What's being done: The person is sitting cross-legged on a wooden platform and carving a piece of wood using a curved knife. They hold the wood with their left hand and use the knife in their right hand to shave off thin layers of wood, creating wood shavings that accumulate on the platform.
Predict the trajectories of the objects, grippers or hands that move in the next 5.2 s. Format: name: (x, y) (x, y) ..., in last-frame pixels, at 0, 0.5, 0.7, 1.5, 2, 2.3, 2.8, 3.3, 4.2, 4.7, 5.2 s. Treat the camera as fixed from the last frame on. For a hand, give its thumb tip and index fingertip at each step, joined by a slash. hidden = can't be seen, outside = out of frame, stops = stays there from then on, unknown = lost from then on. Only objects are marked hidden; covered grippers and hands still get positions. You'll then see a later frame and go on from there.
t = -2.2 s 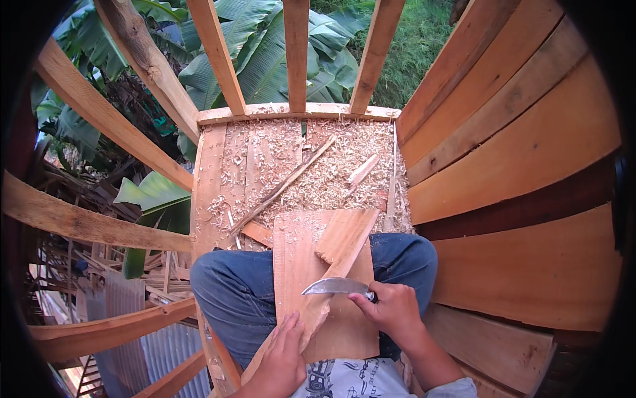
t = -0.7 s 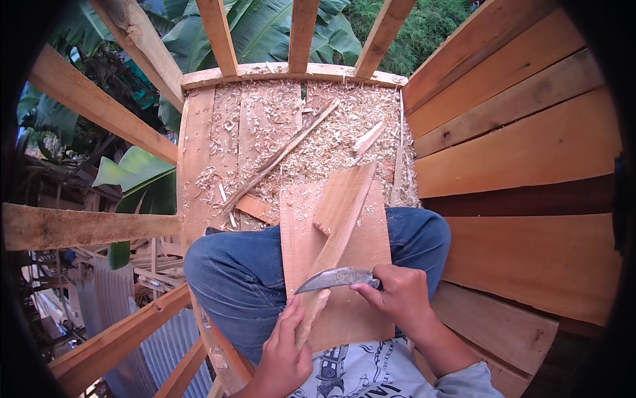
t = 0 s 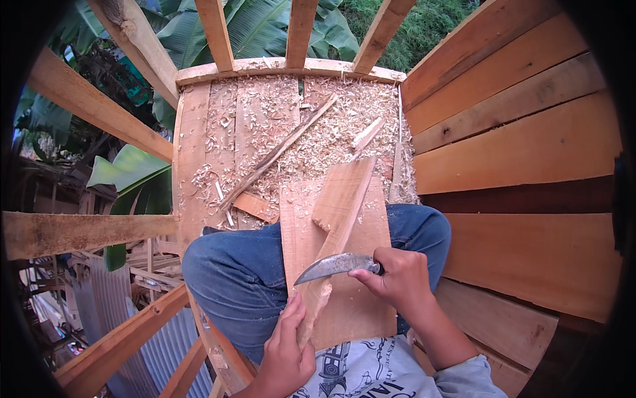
curved knife: (343, 263) (375, 214) (371, 213) (362, 200) (318, 275) (398, 180) (365, 201) (334, 240) (356, 194) (348, 200) (340, 217)
notched wood piece being carved: (332, 249) (332, 255) (327, 253) (324, 248) (328, 250) (330, 249) (330, 248) (325, 260) (327, 245) stops
right hand: (349, 270)/(383, 268) (371, 232)/(401, 237) (371, 229)/(398, 239) (365, 226)/(385, 229) (342, 263)/(367, 257) (403, 199)/(406, 217) (369, 214)/(385, 222) (354, 241)/(370, 236) (362, 217)/(375, 221) (362, 213)/(372, 215) (358, 220)/(368, 221)

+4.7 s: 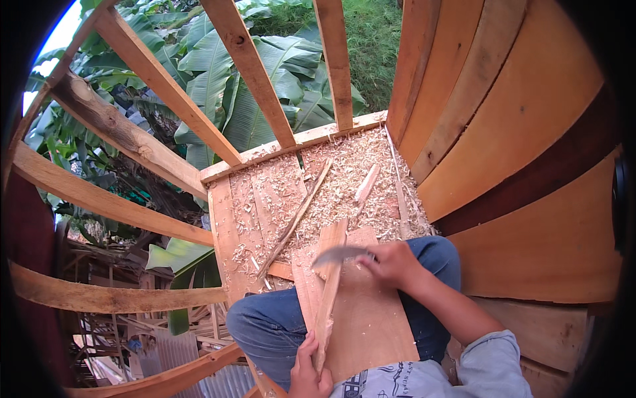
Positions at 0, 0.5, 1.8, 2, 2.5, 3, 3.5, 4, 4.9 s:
curved knife: (345, 254) (341, 269) (353, 273) (369, 225) (371, 226) (382, 236) (388, 210) (390, 209) (340, 281)
notched wood piece being carved: (328, 294) (329, 295) (338, 300) (341, 301) (342, 299) (327, 299) (289, 305) (307, 306) (331, 309)
left hand: (320, 367)/(320, 338) (319, 368)/(317, 340) (328, 368)/(322, 342) (329, 366)/(323, 344) (329, 369)/(325, 343) (313, 365)/(309, 340) (294, 349)/(277, 330) (304, 352)/(294, 333) (325, 346)/(313, 330)
right hand: (357, 262)/(373, 260) (353, 268)/(370, 266) (368, 272)/(393, 267) (374, 246)/(398, 246) (382, 248)/(400, 249) (385, 247)/(392, 256) (387, 236)/(392, 242) (389, 235)/(393, 238) (354, 286)/(372, 288)

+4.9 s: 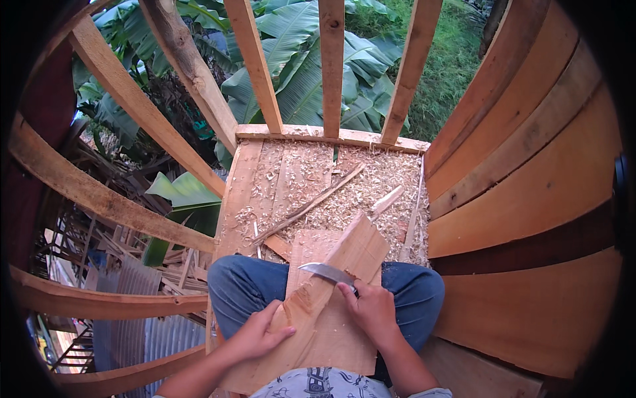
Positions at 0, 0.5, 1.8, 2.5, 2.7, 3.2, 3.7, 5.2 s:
curved knife: (332, 274) (328, 277) (350, 262) (332, 280) (361, 258) (334, 276) (382, 243) (372, 247)
notched wood piece being carved: (314, 296) (316, 298) (321, 301) (326, 304) (329, 301) (327, 302) (329, 303) (323, 307)
left hand: (295, 329)/(289, 310) (298, 331)/(292, 312) (301, 338)/(293, 317) (305, 340)/(297, 317) stops
right hand: (344, 283)/(357, 293) (338, 290)/(356, 298) (350, 280)/(366, 288) (348, 287)/(364, 294) (363, 278)/(376, 289) (354, 283)/(369, 291) (380, 259)/(386, 271) (376, 263)/(385, 278)

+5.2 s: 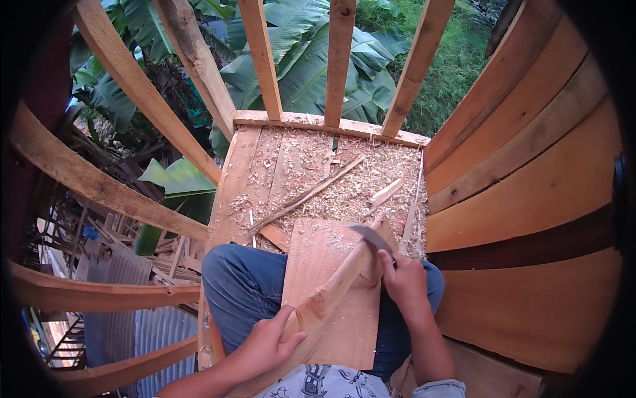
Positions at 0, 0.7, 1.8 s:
curved knife: (375, 239) (407, 208) (341, 275)
right hand: (379, 255)/(386, 270) (408, 228)/(409, 245) (346, 283)/(372, 290)

